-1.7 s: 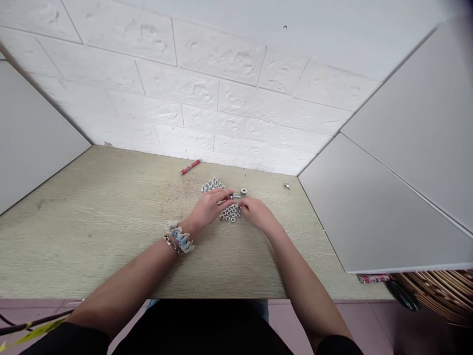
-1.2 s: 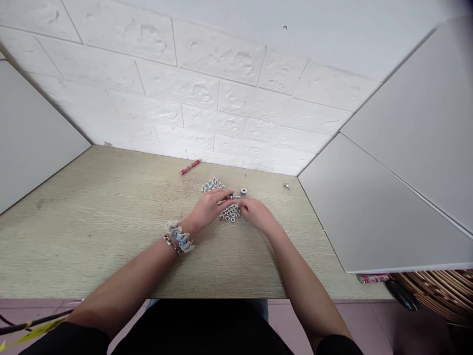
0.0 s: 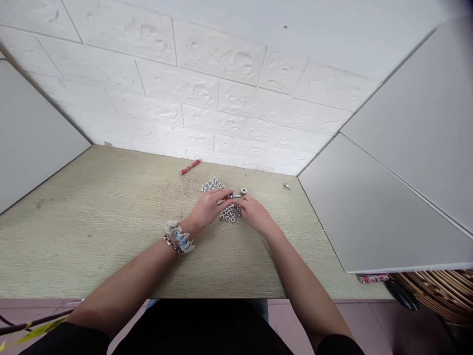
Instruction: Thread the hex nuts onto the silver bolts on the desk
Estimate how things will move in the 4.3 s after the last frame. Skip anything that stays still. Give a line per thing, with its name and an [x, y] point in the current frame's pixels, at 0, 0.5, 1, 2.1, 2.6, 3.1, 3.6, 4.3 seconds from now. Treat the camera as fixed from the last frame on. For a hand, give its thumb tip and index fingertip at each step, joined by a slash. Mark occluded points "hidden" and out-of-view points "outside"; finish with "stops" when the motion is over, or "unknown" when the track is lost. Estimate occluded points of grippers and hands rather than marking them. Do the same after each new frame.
silver bolt: [234, 197] [234, 197] [234, 197] [233, 197] [233, 199] [233, 199] [221, 185] [229, 196]
left hand: [233, 201]/[234, 193] [234, 201]/[234, 193] [234, 202]/[235, 192] [236, 202]/[237, 194] [234, 204]/[239, 196] [235, 204]/[239, 196] [221, 183]/[224, 188] [226, 190]/[229, 194]
right hand: [243, 207]/[232, 206] [243, 205]/[234, 204] [241, 203]/[237, 205] [237, 197]/[234, 200] [235, 196]/[231, 201] [236, 197]/[232, 200] [240, 195]/[239, 192] [230, 203]/[229, 193]

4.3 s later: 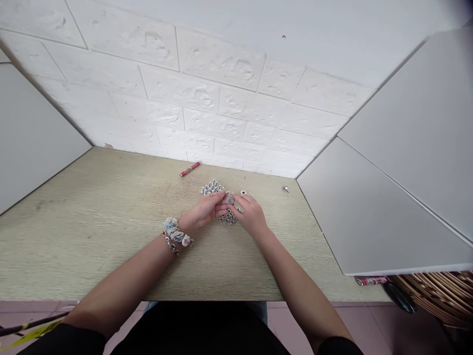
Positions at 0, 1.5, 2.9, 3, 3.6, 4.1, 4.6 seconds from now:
silver bolt: [229, 198] [199, 174] [221, 187] [229, 196] [222, 197] [218, 196] [217, 195]
left hand: [226, 192]/[229, 196] [196, 170]/[200, 173] [218, 185]/[221, 189] [227, 194]/[230, 198] [210, 175]/[218, 186] [191, 167]/[205, 178] [191, 167]/[206, 179]
right hand: [230, 205]/[228, 195] [243, 193]/[244, 192] [239, 191]/[240, 187] [234, 195]/[232, 195] [224, 197]/[223, 199] [218, 197]/[219, 197] [218, 194]/[217, 195]

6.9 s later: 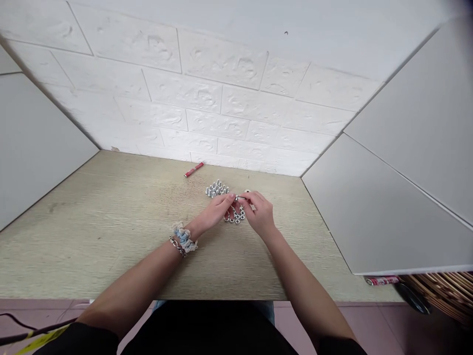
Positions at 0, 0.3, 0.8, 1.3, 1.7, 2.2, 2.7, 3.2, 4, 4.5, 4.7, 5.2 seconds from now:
left hand: [236, 193]/[238, 210] [241, 202]/[241, 194] [239, 205]/[243, 198] [240, 204]/[243, 203] [237, 205]/[243, 198] [236, 206]/[242, 195] [237, 205]/[241, 195] stops

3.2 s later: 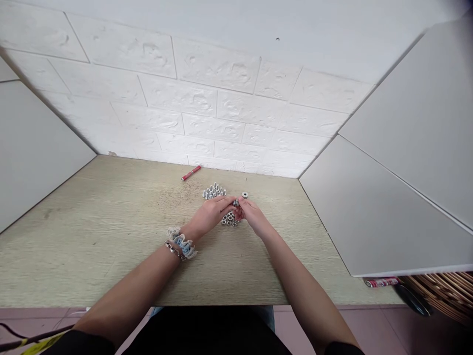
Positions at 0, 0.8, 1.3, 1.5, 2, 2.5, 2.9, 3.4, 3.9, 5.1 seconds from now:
right hand: [236, 200]/[236, 207] [238, 208]/[241, 202] [237, 200]/[239, 210] [240, 204]/[240, 199] [238, 205]/[240, 206] [239, 198]/[240, 208] [243, 194]/[240, 211] [244, 193]/[238, 210] [239, 196]/[238, 209] [236, 206]/[233, 202]

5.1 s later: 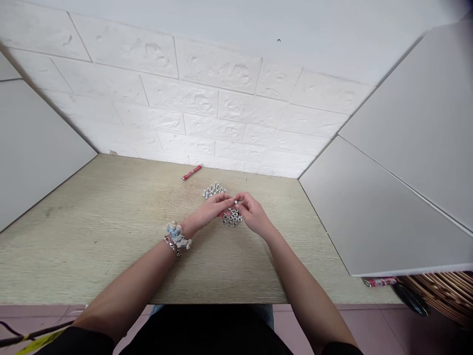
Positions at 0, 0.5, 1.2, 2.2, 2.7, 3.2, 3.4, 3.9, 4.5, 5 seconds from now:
silver bolt: [235, 201] [233, 200] hidden [232, 197] [239, 204] [231, 196] [229, 192] [224, 190] [225, 189] [230, 195]
silver hex nut: [236, 201] [236, 200] hidden [234, 197] [242, 205] [241, 198] [244, 211] [249, 222] [244, 225] [241, 223]
left hand: [236, 200]/[236, 205] [235, 201]/[235, 205] [234, 205]/[239, 203] [234, 198]/[234, 199] [239, 206]/[244, 207] [233, 196]/[233, 197] [231, 193]/[231, 194] [226, 188]/[226, 189] [226, 188]/[226, 189] [232, 195]/[232, 195]
right hand: [236, 205]/[233, 202] [242, 207]/[235, 197] [237, 197]/[236, 209] [237, 199]/[241, 201] [239, 194]/[246, 212] [241, 196]/[244, 202] [244, 213]/[248, 215] [252, 233]/[253, 230] [248, 231]/[248, 229] [244, 230]/[244, 228]

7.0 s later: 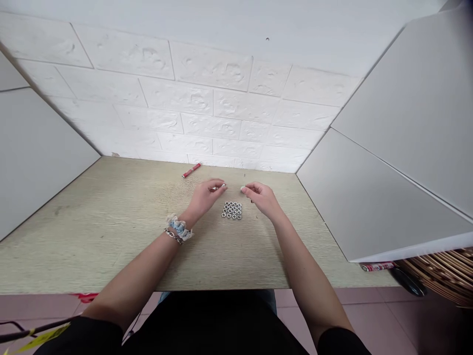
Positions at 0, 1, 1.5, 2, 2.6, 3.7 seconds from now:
silver bolt: [224, 186] [213, 194] [214, 196] [215, 195] hidden hidden
left hand: [226, 187]/[227, 188] [213, 192]/[213, 192] [210, 201]/[211, 205] [212, 200]/[215, 202] [232, 199]/[230, 207] [214, 178]/[219, 182]
right hand: [243, 189]/[243, 189] [240, 194]/[239, 194] [240, 195]/[239, 195] [240, 196]/[239, 195] [232, 203]/[231, 198] [243, 191]/[245, 189]

